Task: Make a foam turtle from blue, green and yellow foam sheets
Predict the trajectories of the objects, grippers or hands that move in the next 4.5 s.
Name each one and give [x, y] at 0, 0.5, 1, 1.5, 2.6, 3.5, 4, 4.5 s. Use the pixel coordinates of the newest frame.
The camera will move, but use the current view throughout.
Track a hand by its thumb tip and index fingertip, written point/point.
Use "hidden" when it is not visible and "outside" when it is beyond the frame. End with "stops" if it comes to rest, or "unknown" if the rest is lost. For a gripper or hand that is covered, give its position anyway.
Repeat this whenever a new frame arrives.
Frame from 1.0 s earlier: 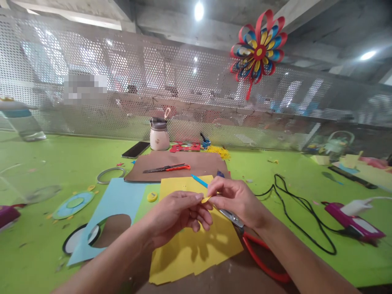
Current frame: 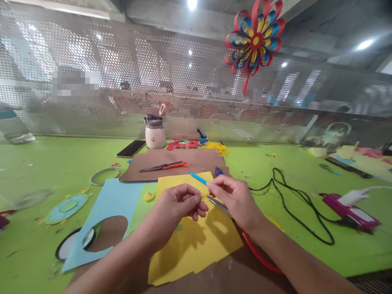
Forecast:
small yellow foam tail piece: [204, 196] [204, 197] [202, 196] [208, 193] [204, 202] [204, 201] [204, 202] [201, 204]
irregular yellow foam scrap: hidden hidden hidden [178, 211] [152, 208] [146, 220] [120, 205] [92, 197]
left hand: [205, 195]/[201, 201] [205, 195]/[200, 201] [208, 198]/[202, 201] [174, 190]/[175, 188] [153, 209]/[145, 208] [149, 207]/[148, 205] [124, 196]/[117, 203] [96, 192]/[92, 192]
right hand: [210, 185]/[211, 192] [221, 172]/[225, 185] [203, 194]/[204, 198] [206, 191]/[208, 195] [204, 200]/[205, 203] [205, 200]/[206, 204] [204, 199]/[206, 203] [202, 201]/[204, 206]

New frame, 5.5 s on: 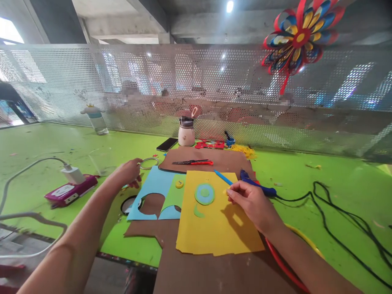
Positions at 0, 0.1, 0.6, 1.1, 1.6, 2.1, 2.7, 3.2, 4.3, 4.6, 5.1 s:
blue and green foam turtle with yellow limbs and brown underside: [205, 194] [205, 194] [205, 194] [206, 194] [208, 195] [208, 198] [209, 188] [211, 171] [219, 170] stops
small yellow foam tail piece: [225, 193] [225, 192] [226, 193] [224, 194] [224, 193] [225, 193] [225, 193] [227, 182] [232, 178] stops
right hand: [227, 190]/[228, 194] [227, 189]/[228, 194] [227, 191]/[228, 196] [225, 193]/[226, 197] [226, 193]/[226, 197] [226, 192]/[227, 196] [225, 191]/[227, 195] [228, 182]/[230, 185] [233, 177]/[230, 177] [232, 178]/[228, 177] [235, 176]/[230, 175]

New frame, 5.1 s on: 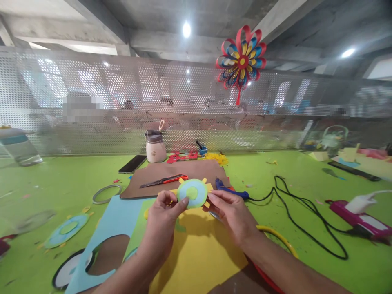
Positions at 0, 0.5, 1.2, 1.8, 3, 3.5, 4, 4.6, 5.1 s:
blue and green foam turtle with yellow limbs and brown underside: [192, 194] [193, 193] [197, 195] [187, 226] [191, 259] [194, 225] [194, 227] [192, 224] [200, 233]
small yellow foam tail piece: [208, 195] [209, 194] [210, 194] hidden hidden [204, 217] [202, 211] [202, 212] [200, 214]
left hand: [189, 197]/[175, 204] [189, 197]/[175, 203] [193, 202]/[178, 207] [193, 223]/[198, 194] [199, 238]/[207, 199] [192, 205]/[201, 211] [204, 216]/[188, 226] [200, 210]/[187, 223] [201, 214]/[195, 227]
right hand: [209, 195]/[205, 193] [211, 195]/[207, 195] [211, 194]/[211, 195] [199, 217]/[200, 217] [207, 241]/[192, 240] [208, 222]/[204, 219] [204, 216]/[202, 213] [206, 210]/[206, 212] [205, 211]/[205, 216]

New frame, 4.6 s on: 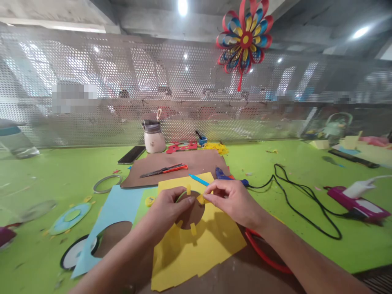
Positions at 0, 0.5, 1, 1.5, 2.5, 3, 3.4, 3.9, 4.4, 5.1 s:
blue and green foam turtle with yellow limbs and brown underside: [191, 211] [199, 219] [201, 220] [200, 221] [197, 212] [181, 197] [179, 197] [181, 198] [182, 201] [183, 202]
small yellow foam tail piece: [201, 199] [199, 201] [209, 200] [204, 207] [207, 200] hidden hidden hidden hidden hidden
blue hot glue gun: [227, 179] [227, 179] [227, 179] [227, 179] [227, 179] [224, 182] [230, 171] [229, 181] [218, 190] [218, 190]
left hand: [199, 197]/[186, 209] [200, 201]/[194, 213] [200, 206]/[201, 204] [201, 207]/[197, 203] [198, 203]/[194, 187] [182, 188]/[180, 168] [181, 188]/[178, 168] [184, 191]/[178, 168] [186, 192]/[180, 175] [186, 192]/[181, 175]
right hand: [206, 197]/[205, 199] [204, 199]/[204, 203] [205, 203]/[204, 207] [209, 203]/[209, 208] [211, 191]/[211, 193] [237, 189]/[228, 185] [234, 179]/[229, 172] [232, 194]/[222, 191] [222, 202]/[223, 205] [222, 202]/[220, 204]

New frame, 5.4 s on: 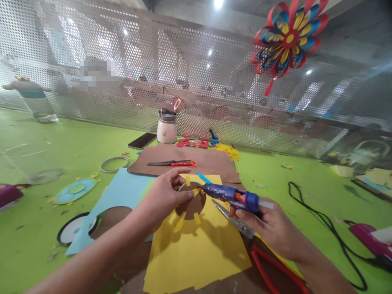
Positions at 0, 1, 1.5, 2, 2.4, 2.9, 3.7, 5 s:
blue hot glue gun: [232, 197] [235, 196] [235, 196] [242, 189] [244, 182] [243, 179] stops
left hand: [197, 192]/[193, 171] [198, 192]/[193, 173] [198, 193]/[192, 174] [197, 192]/[192, 173] [200, 190]/[194, 177] [201, 192]/[194, 181] stops
right hand: [236, 212]/[232, 215] [237, 210]/[233, 214] [238, 210]/[232, 213] [241, 202]/[235, 200] [245, 189]/[240, 179] [244, 185]/[237, 180] [205, 195]/[205, 202] [204, 196]/[205, 205]

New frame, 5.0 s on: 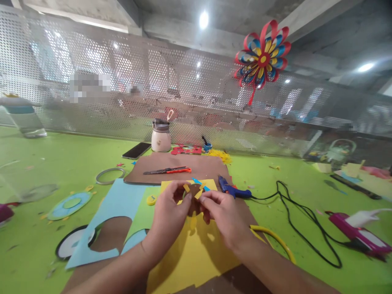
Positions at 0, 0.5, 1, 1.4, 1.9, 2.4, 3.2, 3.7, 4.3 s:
blue and green foam turtle with yellow limbs and brown underside: [193, 200] [189, 195] [196, 194] [201, 210] [207, 219] [213, 213] [225, 221] [224, 220] [220, 217]
small yellow foam tail piece: [199, 194] [204, 189] [209, 183] [213, 192] [216, 190] [219, 188] hidden hidden hidden
left hand: [192, 193]/[191, 186] [188, 188]/[179, 170] [174, 175]/[185, 171] [201, 207]/[213, 199] [206, 208]/[206, 191] [202, 199]/[202, 194] [209, 222]/[214, 223] [208, 218]/[212, 220] [206, 213]/[209, 215]
right hand: [200, 198]/[201, 206] [206, 192]/[204, 195] [211, 191]/[208, 191] [218, 199]/[219, 201] [218, 200]/[218, 201] [221, 197]/[213, 195] [243, 225]/[226, 223] stops

